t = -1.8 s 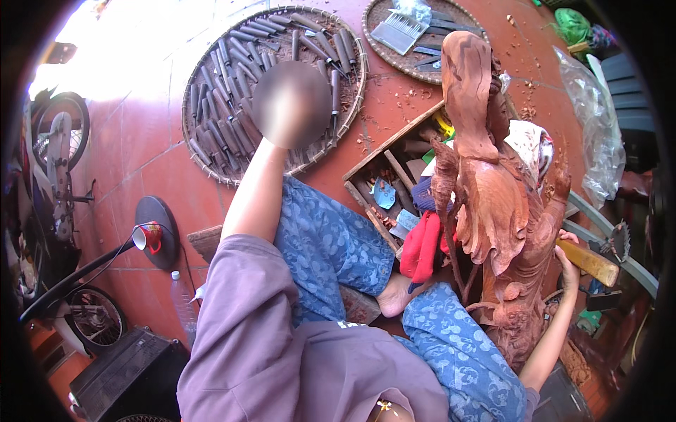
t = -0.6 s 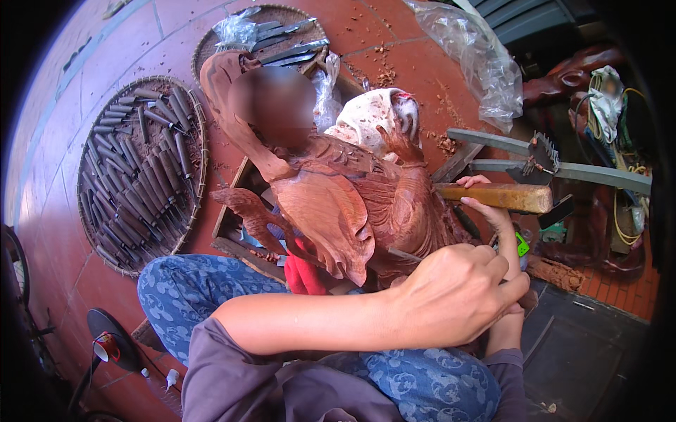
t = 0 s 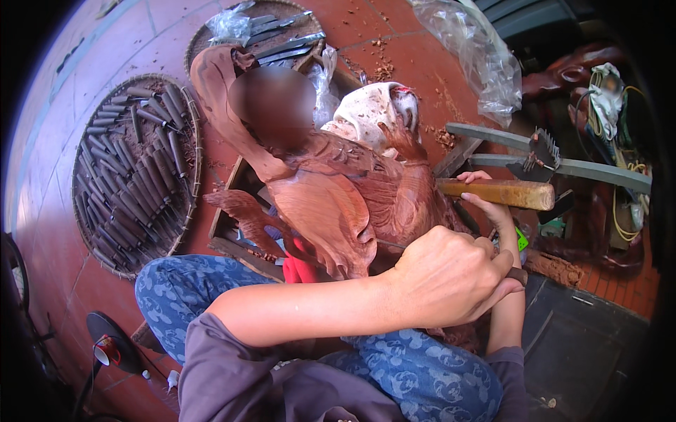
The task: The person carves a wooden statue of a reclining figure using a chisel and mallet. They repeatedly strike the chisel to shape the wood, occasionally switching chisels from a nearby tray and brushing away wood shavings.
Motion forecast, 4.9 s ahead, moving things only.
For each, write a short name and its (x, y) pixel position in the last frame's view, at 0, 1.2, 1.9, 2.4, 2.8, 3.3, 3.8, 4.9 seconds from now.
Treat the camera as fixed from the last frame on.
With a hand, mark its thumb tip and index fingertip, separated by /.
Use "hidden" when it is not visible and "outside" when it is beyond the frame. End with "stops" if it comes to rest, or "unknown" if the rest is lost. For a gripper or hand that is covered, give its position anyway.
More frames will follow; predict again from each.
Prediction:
long flat wooden mallet: (494, 192) (495, 193) hidden hidden (491, 194) (493, 192) (494, 189) (583, 237)
narrow wooden-handled chisel: (459, 264) (461, 245) (466, 216) (464, 242) (461, 303) (376, 348) (364, 350) (475, 244)
left hand: (510, 286)/(498, 261) (515, 259)/(497, 239) (524, 223)/(512, 185) (521, 258)/(518, 223) (516, 311)/(528, 268) (402, 367)/(415, 337) (392, 371)/(404, 341) (539, 253)/(530, 218)

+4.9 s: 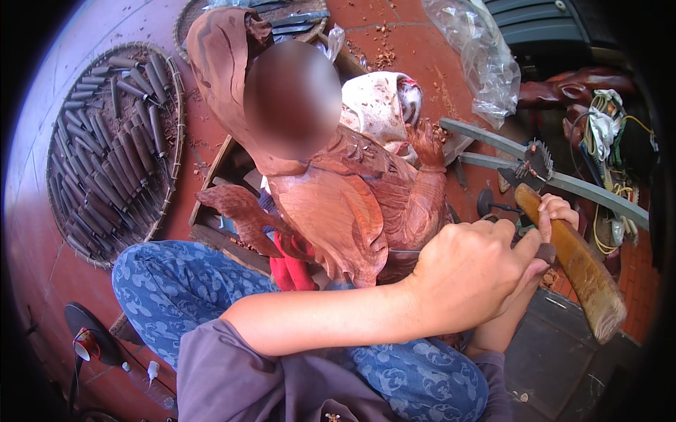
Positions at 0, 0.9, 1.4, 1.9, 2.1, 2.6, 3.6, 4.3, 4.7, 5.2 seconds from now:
long flat wooden mallet: (570, 253) (570, 244) (575, 237) (579, 259) (555, 268) (561, 314) (419, 353) (413, 345) (414, 339) (423, 347)
narrow wooden-handled chisel: (475, 252) (472, 237) (470, 243) (485, 257) (455, 349) (313, 358) (142, 155) hidden hidden hidden
left hand: (535, 269)/(530, 234) (530, 246)/(528, 211) (531, 260)/(527, 213) (540, 284)/(540, 231) (501, 369)/(523, 328) (333, 374)/(340, 346) (152, 129)/(137, 133) (169, 268)/(143, 251) (163, 253)/(144, 238) (107, 191)/(108, 202)
right hand: (542, 208)/(555, 214) (529, 230)/(540, 216) (526, 231)/(529, 220) (529, 228)/(537, 227) (525, 232)/(547, 232) (560, 340)/(573, 334) (423, 322)/(423, 339) (422, 323)/(428, 323) (423, 320)/(427, 316) (431, 328)/(435, 328)

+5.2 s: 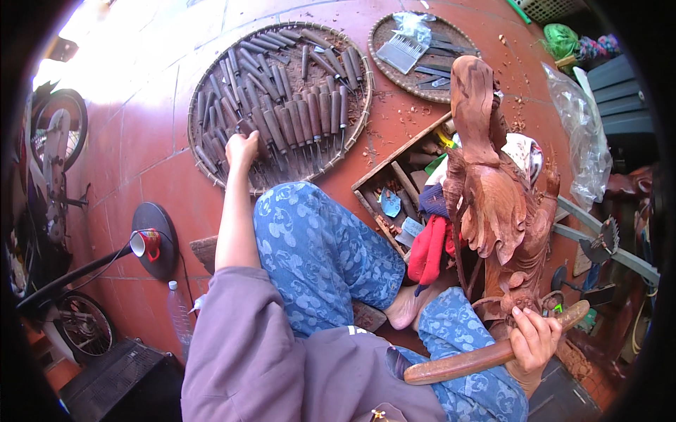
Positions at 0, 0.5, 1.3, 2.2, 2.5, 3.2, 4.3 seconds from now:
long flat wooden mallet: (501, 351) (502, 356) (544, 389) (541, 395) (539, 407) (550, 404) (542, 394)
wooden-handled gouge chisel: (254, 139) (243, 112) (473, 321) (477, 311) (485, 311) (492, 315) (493, 314)
left hand: (259, 133)/(251, 143) (248, 101)/(254, 98) (467, 388)/(469, 361) (472, 371)/(470, 345) (490, 360)/(478, 344) (500, 361)/(487, 341) (502, 360)/(493, 342)
right hand: (513, 334)/(516, 335) (513, 337)/(517, 337) (548, 353)/(559, 368) (535, 363)/(557, 377) (554, 368)/(563, 388) (556, 369)/(566, 388) (564, 354)/(568, 369)

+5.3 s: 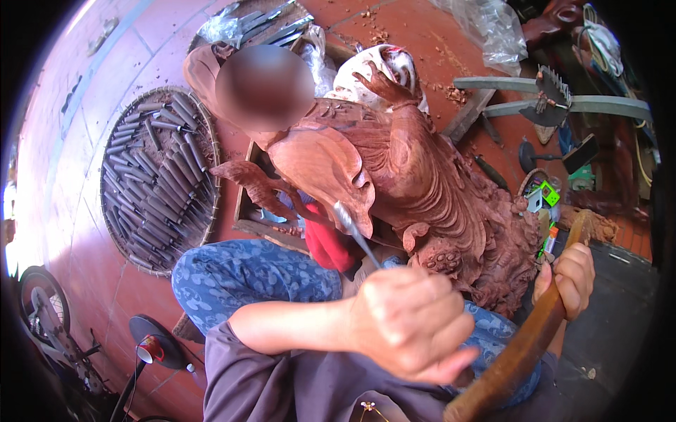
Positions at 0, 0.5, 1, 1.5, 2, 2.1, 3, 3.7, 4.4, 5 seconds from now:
long flat wooden mallet: (542, 322) (547, 325) (555, 317) (562, 299) (551, 289) (553, 289) (582, 298) (570, 280) (590, 285) (556, 276)
wooden-handled gouge chisel: (401, 293) (403, 304) (416, 292) (429, 279) (440, 261) (439, 261) (459, 254) (463, 264) (463, 235) (447, 232)
left hand: (465, 348)/(439, 329) (447, 368)/(429, 334) (470, 344)/(449, 317) (489, 321)/(470, 301) (502, 299)/(477, 287) (505, 295)/(478, 285) (539, 266)/(514, 258) (540, 294)/(512, 281) (545, 247)/(513, 244) (523, 245)/(490, 246)
right hand: (545, 262)/(563, 278) (540, 269)/(565, 283) (550, 251)/(569, 267) (560, 240)/(578, 256) (550, 227)/(566, 241) (547, 225)/(563, 237) (556, 220)/(573, 226) (540, 221)/(560, 224) (540, 208)/(558, 212) (533, 199)/(550, 206)

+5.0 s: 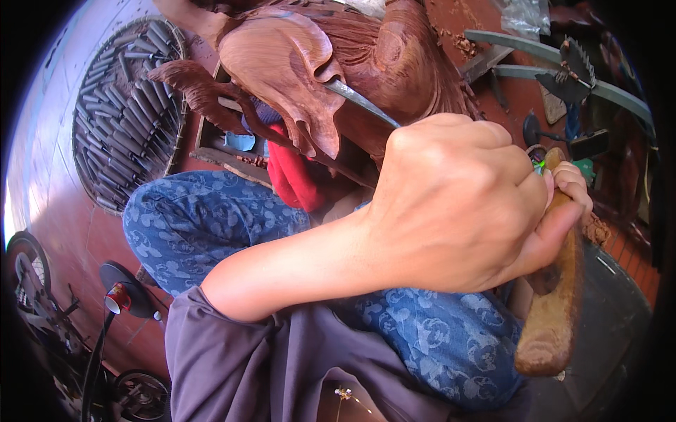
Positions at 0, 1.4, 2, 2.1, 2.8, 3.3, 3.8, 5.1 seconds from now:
long flat wooden mallet: (560, 264) (554, 262) (590, 293) (593, 304) (559, 285) (550, 280) (549, 289) (543, 299)
wooden-handled gouge chisel: (449, 174) (441, 167) (470, 194) (474, 186) (457, 189) (432, 204) (394, 257) (415, 225)
left hand: (546, 212)/(505, 203) (519, 243)/(490, 205) (565, 255)/(543, 221) (585, 243)/(552, 219) (550, 249)/(506, 233) (519, 257)/(465, 249) (474, 356)/(424, 319) (484, 296)/(447, 278)
right hand: (545, 169)/(566, 182) (542, 172)/(563, 182) (559, 196)/(583, 198) (559, 202)/(583, 204) (554, 201)/(579, 215) (556, 197)/(574, 215) (544, 215)/(570, 230) (556, 225)/(578, 244)

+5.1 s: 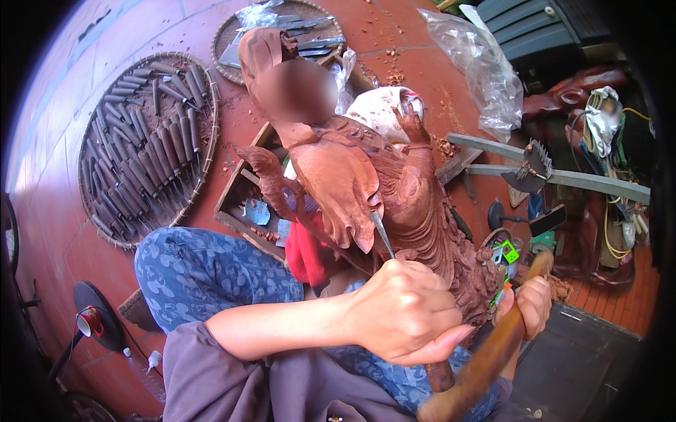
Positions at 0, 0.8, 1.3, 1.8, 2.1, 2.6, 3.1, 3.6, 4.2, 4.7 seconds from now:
long flat wooden mallet: (501, 340) (495, 342) (471, 363) (419, 357) (421, 361) (411, 333) (425, 332) (420, 320) (432, 309) (429, 308)
wooden-handled gouge chisel: (410, 295) (387, 298) (352, 325) (120, 203) (142, 194) hidden hidden hidden hidden hidden
left hand: (456, 332)/(432, 325) (434, 360)/(398, 341) (404, 399)/(369, 356) (117, 180)/(118, 197) (145, 182)/(136, 190) (135, 147)/(136, 154) (110, 152)/(114, 152) (138, 131)/(146, 129) (260, 146)/(256, 149) (257, 144)/(249, 146)
right hand: (507, 290)/(524, 299) (496, 293)/(515, 302) (471, 322)/(490, 332) (421, 330)/(435, 331) (429, 336)/(443, 335) (424, 315)/(426, 310) (441, 318)/(447, 308) (441, 315)/(440, 300) (437, 316)/(451, 295) (433, 317)/(449, 292)

